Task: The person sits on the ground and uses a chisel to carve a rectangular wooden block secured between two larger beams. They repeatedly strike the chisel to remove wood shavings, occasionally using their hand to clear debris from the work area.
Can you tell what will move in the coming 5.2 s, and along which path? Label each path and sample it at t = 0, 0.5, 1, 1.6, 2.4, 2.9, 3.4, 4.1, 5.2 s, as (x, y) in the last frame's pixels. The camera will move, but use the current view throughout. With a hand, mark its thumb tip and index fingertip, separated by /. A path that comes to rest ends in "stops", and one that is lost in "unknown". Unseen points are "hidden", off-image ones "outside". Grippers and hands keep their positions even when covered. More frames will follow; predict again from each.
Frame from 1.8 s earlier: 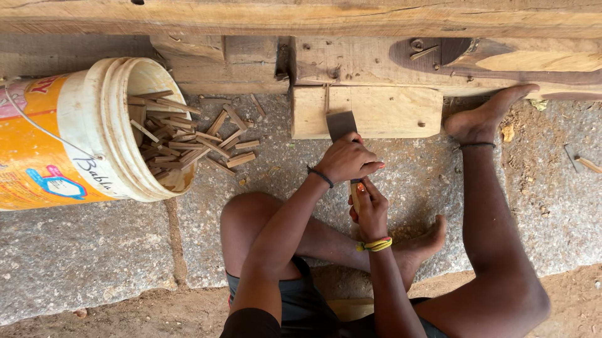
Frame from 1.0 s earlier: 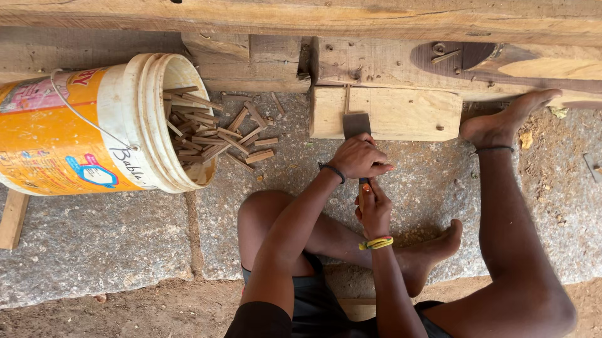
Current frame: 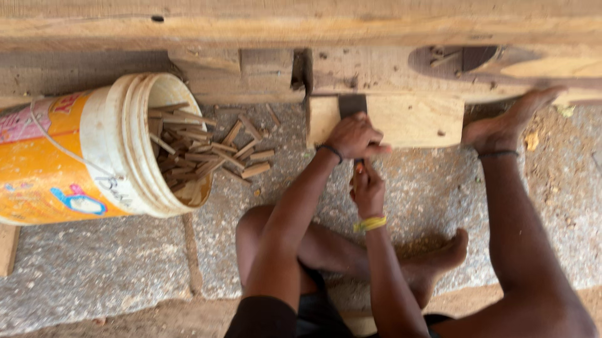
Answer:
wide-blade chisel with wooden handle: (357, 141) (352, 147) (389, 163) (391, 166) (366, 165) (364, 166) (358, 161) (356, 150) (420, 147)
left hand: (389, 155)/(369, 151) (374, 151)/(368, 146) (342, 132)/(335, 107) (340, 128)/(329, 116) (398, 172)/(394, 155) (393, 167)/(376, 164) (388, 165)/(376, 159) (384, 151)/(371, 147) (352, 131)/(334, 113)
right hand: (361, 170)/(361, 159) (358, 170)/(358, 157) (389, 187)/(394, 171) (392, 194)/(396, 176) (379, 196)/(376, 181) (376, 194)/(372, 180) (573, 94)/(550, 89) (568, 99)/(552, 92) (577, 108)/(544, 98)

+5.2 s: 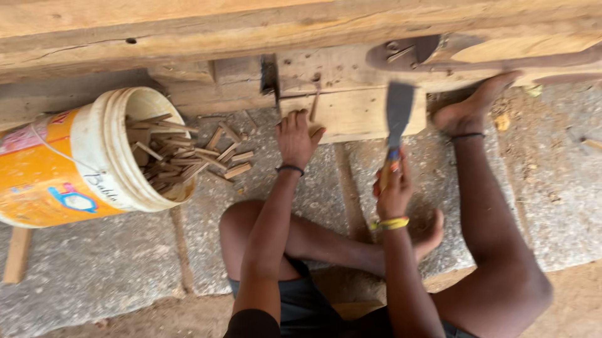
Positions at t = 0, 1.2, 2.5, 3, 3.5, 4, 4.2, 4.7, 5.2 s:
wide-blade chisel with wooden handle: (394, 137) (351, 138) (359, 142) (362, 152) (365, 143) (363, 146) (362, 149) (360, 152) (365, 149)
thin wooden peg: (314, 106) (340, 100) hidden hidden hidden hidden hidden hidden hidden
thin wooden peg: hidden hidden hidden hidden hidden hidden hidden (273, 127) (325, 95)
left hand: (324, 126)/(305, 110) (337, 106)/(332, 101) (275, 131)/(269, 123) (211, 150)/(215, 136) (208, 158)/(213, 145) (209, 157)/(211, 154) (215, 159)/(212, 160) (280, 137)/(271, 138) (332, 104)/(320, 107)
right hand: (526, 83)/(504, 79) (546, 82)/(507, 74) (510, 81)/(499, 83) (511, 110)/(492, 87) (515, 90)/(482, 71) (517, 91)/(506, 77) (518, 93)/(503, 79) (528, 89)/(507, 81) (517, 76)/(504, 76)

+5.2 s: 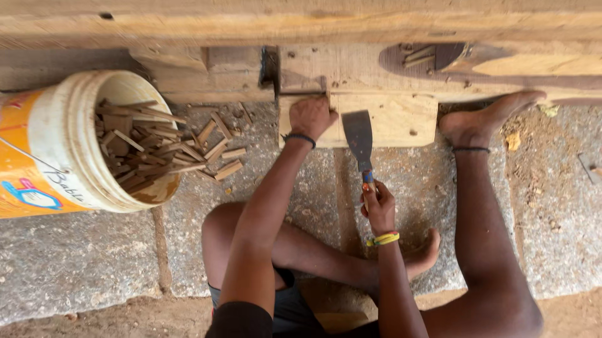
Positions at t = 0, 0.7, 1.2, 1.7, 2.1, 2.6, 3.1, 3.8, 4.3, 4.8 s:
wide-blade chisel with wooden handle: (365, 161) (358, 169) (347, 180) (343, 177) (341, 174) (338, 166) (338, 167) (338, 164) (353, 157) (345, 160)
left hand: (334, 111)/(321, 111) (356, 148)/(353, 129) (381, 186)/(360, 183) (376, 179)/(360, 176) (373, 177)/(355, 177) (370, 179)/(348, 173) (370, 175)/(352, 167) (368, 171)/(351, 164) (382, 152)/(365, 156) (374, 163)/(357, 162)

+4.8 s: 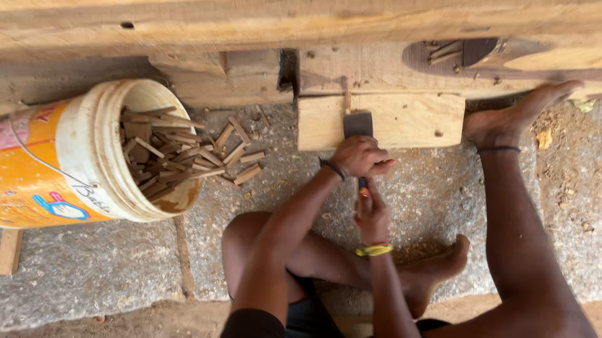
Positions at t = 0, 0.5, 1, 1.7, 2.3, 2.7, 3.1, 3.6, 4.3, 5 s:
wide-blade chisel with wooden handle: (361, 162) (361, 162) (361, 158) (358, 160) (379, 151) (359, 158) (355, 151) (361, 143) (371, 166) (369, 177)
left hand: (391, 165)/(373, 164) (394, 169)/(383, 165) (393, 158)/(376, 158) (392, 162)/(375, 157) (408, 138)/(393, 142) (392, 162)/(372, 158) (391, 155)/(369, 151) (397, 141)/(377, 140) (406, 174)/(385, 174) (406, 187)/(384, 187)
right hand: (584, 101)/(560, 98) (591, 110)/(573, 93) (574, 100)/(552, 97) (585, 104)/(565, 93) (566, 102)/(553, 94) (581, 103)/(560, 87) (584, 122)/(554, 94) (581, 109)/(559, 93) (569, 109)/(557, 95) (572, 106)/(556, 91)

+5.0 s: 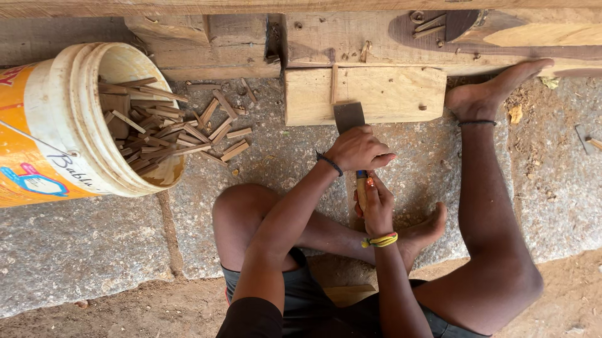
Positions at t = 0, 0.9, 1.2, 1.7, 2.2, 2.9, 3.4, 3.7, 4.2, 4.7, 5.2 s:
wide-blade chisel with wooden handle: (357, 153) (354, 148) (353, 145) (354, 138) (353, 121) (402, 137) (384, 147) (384, 145) (378, 147) (367, 162) (351, 156)
left hand: (394, 161)/(372, 162) (388, 153)/(368, 153) (386, 150)/(369, 150) (388, 144)/(372, 142) (387, 121)/(363, 117) (335, 105)/(327, 86) (337, 114)/(330, 93) (334, 109)/(322, 95) (332, 109)/(319, 92) (372, 135)/(366, 97) (385, 159)/(373, 148)
right hand: (550, 78)/(533, 66) (547, 77)/(535, 67) (547, 80)/(536, 69) (551, 78)/(536, 66) (545, 76)/(535, 63) (525, 93)/(562, 61) (529, 90)/(560, 68) (536, 85)/(548, 70) (516, 85)/(551, 65) (547, 79)/(552, 65) (561, 93)/(542, 72)

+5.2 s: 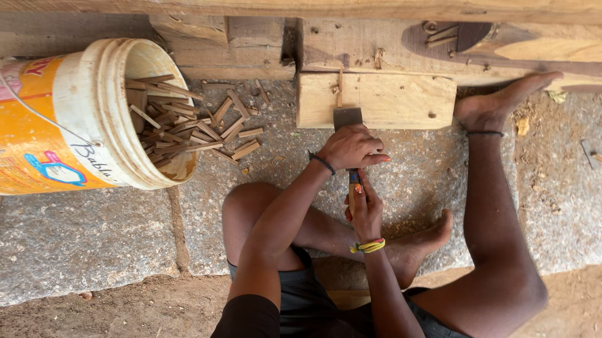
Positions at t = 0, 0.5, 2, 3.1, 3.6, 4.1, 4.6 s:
wide-blade chisel with wooden handle: (353, 158) (350, 156) (380, 154) (359, 155) (358, 153) (358, 146) (353, 124)
left hand: (387, 162)/(375, 151) (384, 156)/(366, 151) (408, 164)/(394, 162) (392, 151)/(381, 149) (391, 156)/(374, 152) (393, 151)/(372, 147) (390, 126)/(367, 121)
right hand: (560, 102)/(540, 81) (357, 185)/(356, 168) (386, 177)/(379, 167) (370, 185)/(369, 169) (362, 184)/(364, 169) (361, 176)/(363, 161) (354, 150)/(357, 135)

